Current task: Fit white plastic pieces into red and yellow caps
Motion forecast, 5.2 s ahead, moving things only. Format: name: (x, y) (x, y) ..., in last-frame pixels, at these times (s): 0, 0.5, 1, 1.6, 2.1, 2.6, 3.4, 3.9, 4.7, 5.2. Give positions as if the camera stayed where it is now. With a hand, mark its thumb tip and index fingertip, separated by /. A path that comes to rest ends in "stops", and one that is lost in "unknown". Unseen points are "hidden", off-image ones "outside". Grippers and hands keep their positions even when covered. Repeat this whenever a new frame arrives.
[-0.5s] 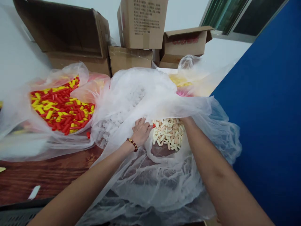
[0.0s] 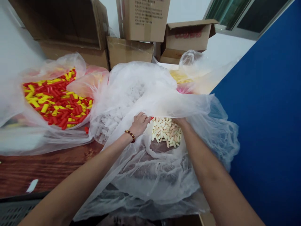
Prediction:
bunch of red and yellow caps: (151, 118) (153, 122) (150, 128) (145, 153) (86, 141) (56, 143) (56, 136) (43, 139) (43, 141) (34, 143)
large clear bag of white pieces: (167, 151) (165, 150) (156, 129) stops
left hand: (149, 117)/(150, 125) (151, 121)/(151, 127) (150, 127)/(150, 135) (146, 153)/(143, 159) (88, 137)/(90, 144) (52, 141)/(63, 144) (52, 133)/(61, 134) (33, 136)/(48, 138) (32, 136)/(47, 140) (20, 140)/(41, 142)

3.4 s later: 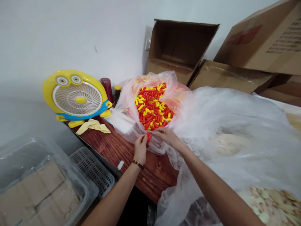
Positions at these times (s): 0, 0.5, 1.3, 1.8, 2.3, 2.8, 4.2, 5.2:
bunch of red and yellow caps: (148, 136) (142, 134) (140, 135) (136, 134) (134, 133) (136, 134) (136, 136) (135, 138)
left hand: (149, 134)/(150, 135) (141, 130)/(142, 134) (139, 129)/(141, 135) (133, 128)/(137, 134) (131, 127)/(136, 132) (134, 127)/(138, 132) (131, 128)/(135, 131) (130, 131)/(135, 133)
right hand: (154, 130)/(153, 134) (157, 122)/(159, 122) (143, 138)/(143, 138) (150, 126)/(153, 126) (147, 129)/(146, 130) (140, 137)/(140, 136) (141, 138)/(140, 137) (151, 140)/(151, 141)

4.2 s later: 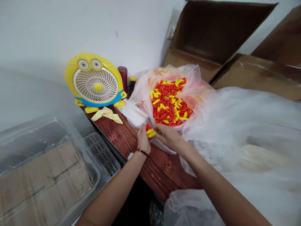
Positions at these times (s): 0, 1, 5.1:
bunch of red and yellow caps: (150, 131) (149, 133) outside
left hand: (145, 122)/(149, 126) (144, 125)/(149, 128) outside
right hand: (155, 134)/(154, 132) (166, 138)/(165, 139) outside

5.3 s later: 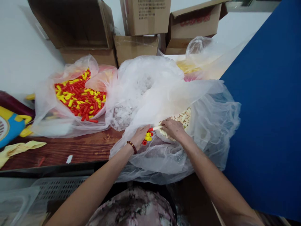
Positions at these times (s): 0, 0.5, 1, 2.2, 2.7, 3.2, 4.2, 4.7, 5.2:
white plastic piece: (157, 127) (153, 134) (152, 131) (148, 126) (154, 124) (157, 127) (151, 124) (153, 120) (154, 122)
white plastic piece: hidden hidden hidden (155, 126) (154, 136) (156, 140) (147, 125) (155, 126) (156, 127)
white plastic piece: hidden hidden hidden hidden hidden hidden hidden (161, 132) (155, 131)
left hand: (152, 125)/(152, 130) (147, 125)/(149, 130) (149, 126)/(150, 129) (149, 122)/(148, 125) (147, 123)/(148, 131) (150, 125)/(152, 133) (149, 130)/(150, 130) (146, 122)/(151, 125) (148, 121)/(151, 128)
right hand: (164, 126)/(163, 126) (153, 134)/(150, 135) (153, 134)/(149, 133) (156, 127)/(153, 127) (158, 135)/(150, 132) (160, 138)/(151, 135) (175, 126)/(175, 126) (162, 133)/(160, 132) (156, 136)/(153, 138)

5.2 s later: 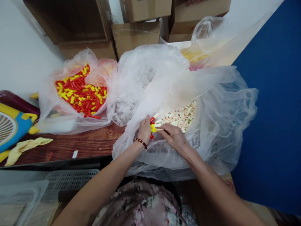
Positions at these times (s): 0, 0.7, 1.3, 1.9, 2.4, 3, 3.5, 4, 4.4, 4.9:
bunch of red and yellow caps: (153, 127) (153, 124) (155, 122) (155, 124) (155, 123) (156, 121) (159, 121) (159, 119) (159, 118) (160, 116)
white plastic piece: (157, 116) (156, 113) (158, 112) (157, 113) (157, 112) (159, 110) (161, 110) (162, 108) (161, 108) (162, 106)
white plastic piece: hidden hidden (178, 120) (161, 126) (160, 127) hidden hidden hidden hidden hidden
white plastic piece: hidden hidden hidden hidden hidden hidden hidden (167, 126) (161, 127) (162, 130)
left hand: (150, 115)/(153, 122) (150, 114)/(153, 120) (151, 111)/(154, 115) (151, 111)/(156, 116) (152, 111)/(155, 119) (153, 108)/(155, 116) (156, 108)/(158, 114) (155, 107)/(158, 112) stops
right hand: (159, 130)/(156, 132) (179, 120)/(177, 120) (179, 121)/(179, 121) (162, 127)/(158, 126) (159, 128)/(156, 127) (186, 124)/(184, 125) (185, 125)/(184, 126) (169, 128)/(166, 129) (163, 128)/(159, 128) (164, 127)/(160, 126)

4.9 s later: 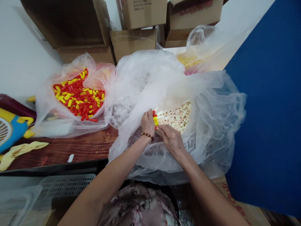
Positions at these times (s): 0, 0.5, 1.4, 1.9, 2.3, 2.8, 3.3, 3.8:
bunch of red and yellow caps: (156, 120) (155, 125) (152, 127) (151, 131) (150, 134) (150, 139) (127, 132) (99, 140)
white plastic piece: (157, 110) (157, 111) (154, 114) (157, 116) (159, 118) (159, 123) (134, 118) (103, 124)
white plastic piece: (157, 134) (158, 137) (155, 139) (151, 146) (146, 152) (146, 157) (124, 147) (95, 151)
left hand: (150, 111)/(154, 116) (150, 112)/(153, 120) (148, 114)/(151, 122) unknown
right hand: (159, 130)/(155, 130) (162, 123)/(160, 120) (155, 125)/(152, 125) (172, 118)/(172, 116) (160, 121)/(156, 116) (157, 123)/(155, 125) (164, 113)/(163, 113) (123, 111)/(120, 112)

